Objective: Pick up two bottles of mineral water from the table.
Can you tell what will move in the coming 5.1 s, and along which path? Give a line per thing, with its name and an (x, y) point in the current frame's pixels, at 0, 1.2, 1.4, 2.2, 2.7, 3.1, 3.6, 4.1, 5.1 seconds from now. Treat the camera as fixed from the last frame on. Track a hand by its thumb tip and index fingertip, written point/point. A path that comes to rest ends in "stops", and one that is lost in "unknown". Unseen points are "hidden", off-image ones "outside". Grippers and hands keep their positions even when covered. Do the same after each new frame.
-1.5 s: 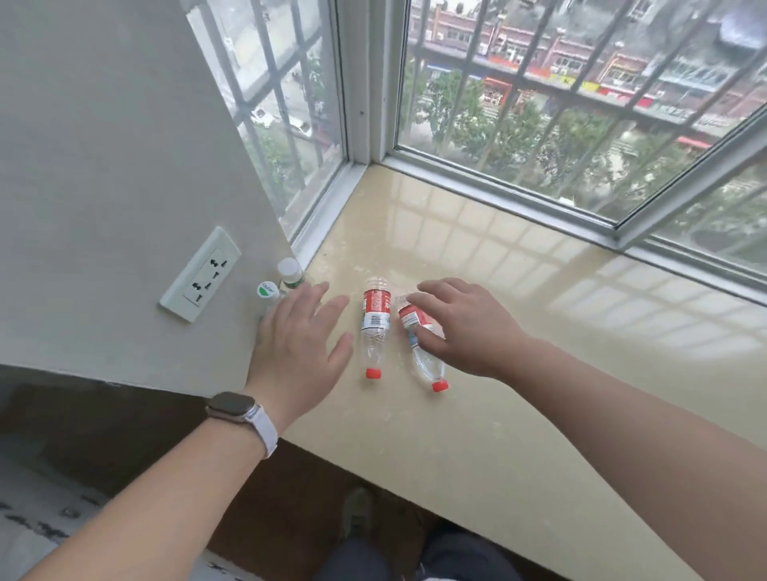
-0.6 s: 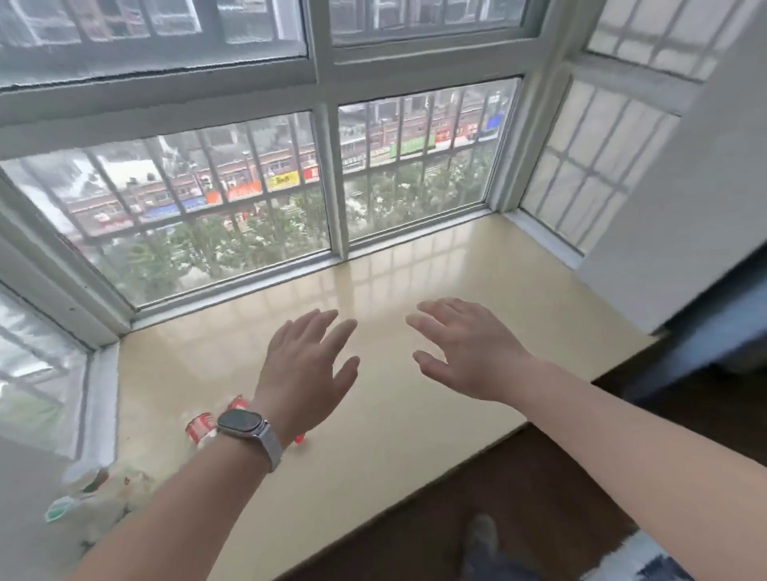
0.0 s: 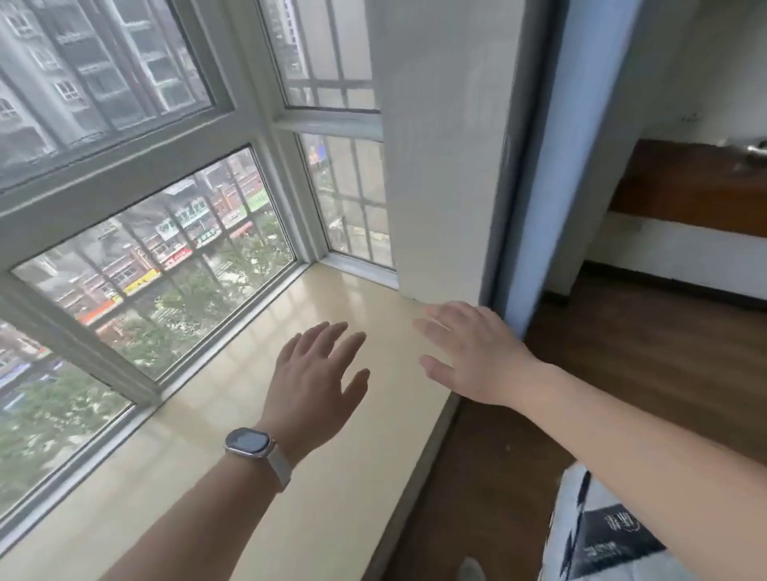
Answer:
left hand: (361, 374)/(355, 345) (657, 223)/(656, 210) (655, 196)/(655, 186) (698, 159)/(700, 150) outside outside outside outside outside
right hand: (424, 358)/(421, 330) (713, 241)/(717, 230) (702, 209)/(711, 195) (754, 162)/(766, 154) outside outside outside outside outside

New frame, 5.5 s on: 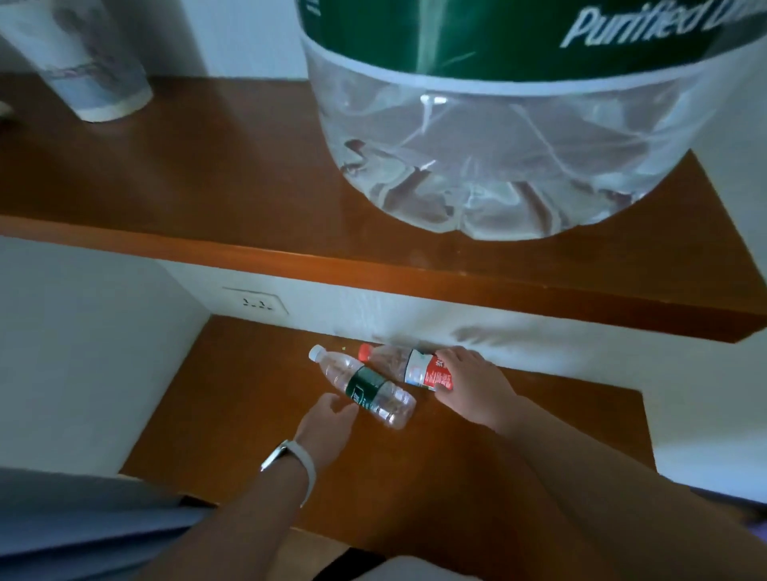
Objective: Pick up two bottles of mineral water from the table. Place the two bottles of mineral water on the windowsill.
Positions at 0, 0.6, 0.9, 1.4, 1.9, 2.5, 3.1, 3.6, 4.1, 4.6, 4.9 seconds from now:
green-label water bottle with white cap: (364, 387) (367, 382) (376, 391) (380, 400) (353, 389) (253, 422) outside outside hidden hidden hidden
red-label water bottle with red cap: (416, 368) (414, 373) (419, 381) (420, 403) (398, 397) (334, 400) outside outside outside outside hidden
left hand: (356, 401)/(345, 401) (376, 376)/(364, 389) (392, 389)/(372, 395) (389, 394)/(370, 394) (361, 388)/(342, 379) (260, 423)/(235, 412) outside outside unknown
right hand: (431, 386)/(436, 349) (419, 388)/(432, 369) (415, 404)/(433, 378) (410, 405)/(423, 389) (383, 396)/(389, 388) (313, 416)/(320, 395) outside outside unknown

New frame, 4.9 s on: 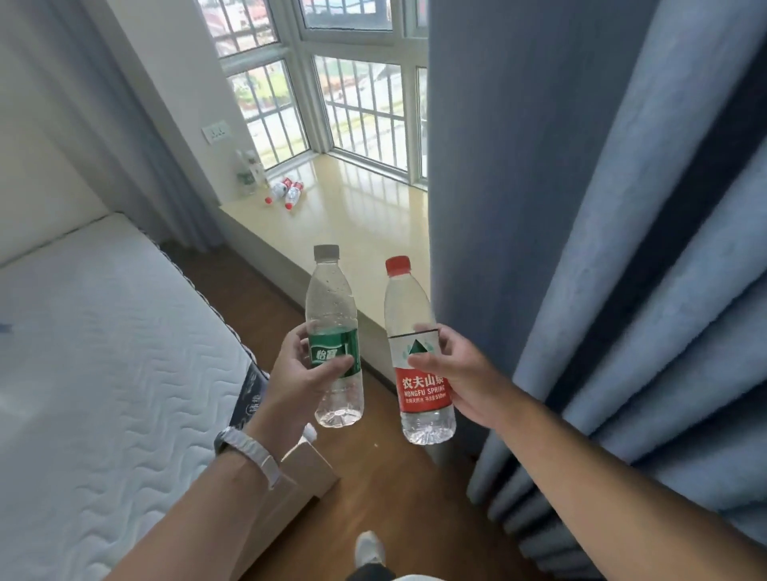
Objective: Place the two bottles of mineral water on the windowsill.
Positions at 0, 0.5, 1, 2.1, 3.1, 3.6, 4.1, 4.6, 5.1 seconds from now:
green-label water bottle with white cap: (334, 340) (264, 274) (201, 232) (210, 159) (156, 129) (162, 131) (190, 124) (200, 140) (212, 161)
red-label water bottle with red cap: (417, 353) (324, 269) (247, 219) (251, 139) (192, 111) (196, 120) (213, 119) (220, 133) (230, 157)
left hand: (355, 365)/(330, 327) (285, 293)/(272, 278) (226, 251)/(212, 236) (224, 179)/(208, 172) (170, 143)/(160, 142) (176, 146)/(167, 145) (201, 144)/(193, 136) (212, 158)/(203, 153) (224, 177)/(213, 173)
right hand: (405, 367)/(404, 336) (317, 284)/(335, 270) (248, 233)/(265, 225) (252, 149)/(252, 152) (193, 115)/(200, 125) (197, 124)/(207, 134) (216, 131)/(220, 126) (224, 147)/(227, 141) (235, 171)/(238, 164)

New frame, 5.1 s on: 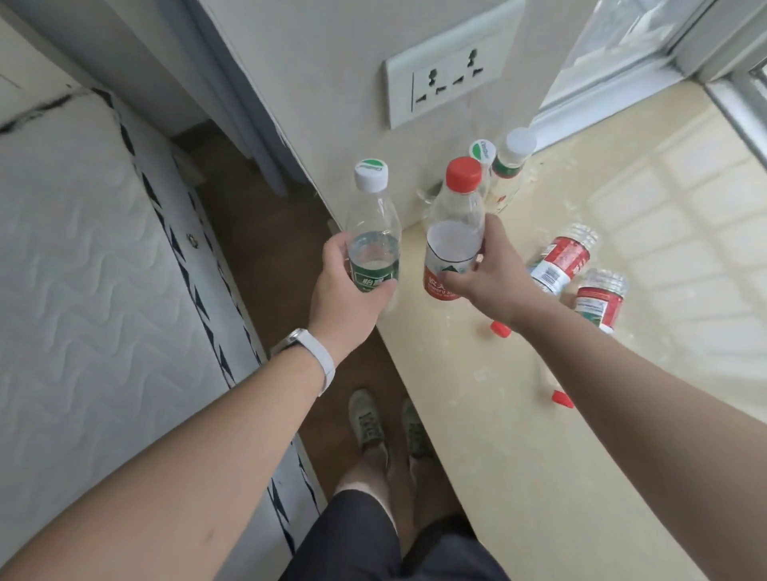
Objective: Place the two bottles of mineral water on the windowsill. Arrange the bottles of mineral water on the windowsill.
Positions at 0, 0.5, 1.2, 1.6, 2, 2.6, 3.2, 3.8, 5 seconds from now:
red-label water bottle with red cap: (453, 240) (415, 243) (408, 217) stops
red-label water bottle with red cap: (548, 276) (548, 276) (548, 276) (548, 276) (548, 276) (551, 279) (534, 286) (523, 297) (474, 228)
red-label water bottle with red cap: (588, 323) (588, 323) (588, 323) (588, 323) (588, 323) (586, 332) (572, 329) (600, 348) (541, 215)
left hand: (393, 282)/(357, 239) (394, 274)/(355, 248) (392, 259)/(346, 237) (396, 302)/(349, 267) (466, 344)/(469, 311) (544, 285)/(548, 286) (516, 283)/(553, 289) (519, 308)/(543, 286) (497, 251)/(471, 229)
right hand: (441, 275)/(460, 229) (411, 269)/(419, 222) (414, 247)/(420, 205) (434, 264)/(444, 224) (514, 300)/(514, 275) (620, 368)/(601, 331) (604, 329)/(578, 314) (621, 351)/(603, 336) (515, 238)/(540, 210)

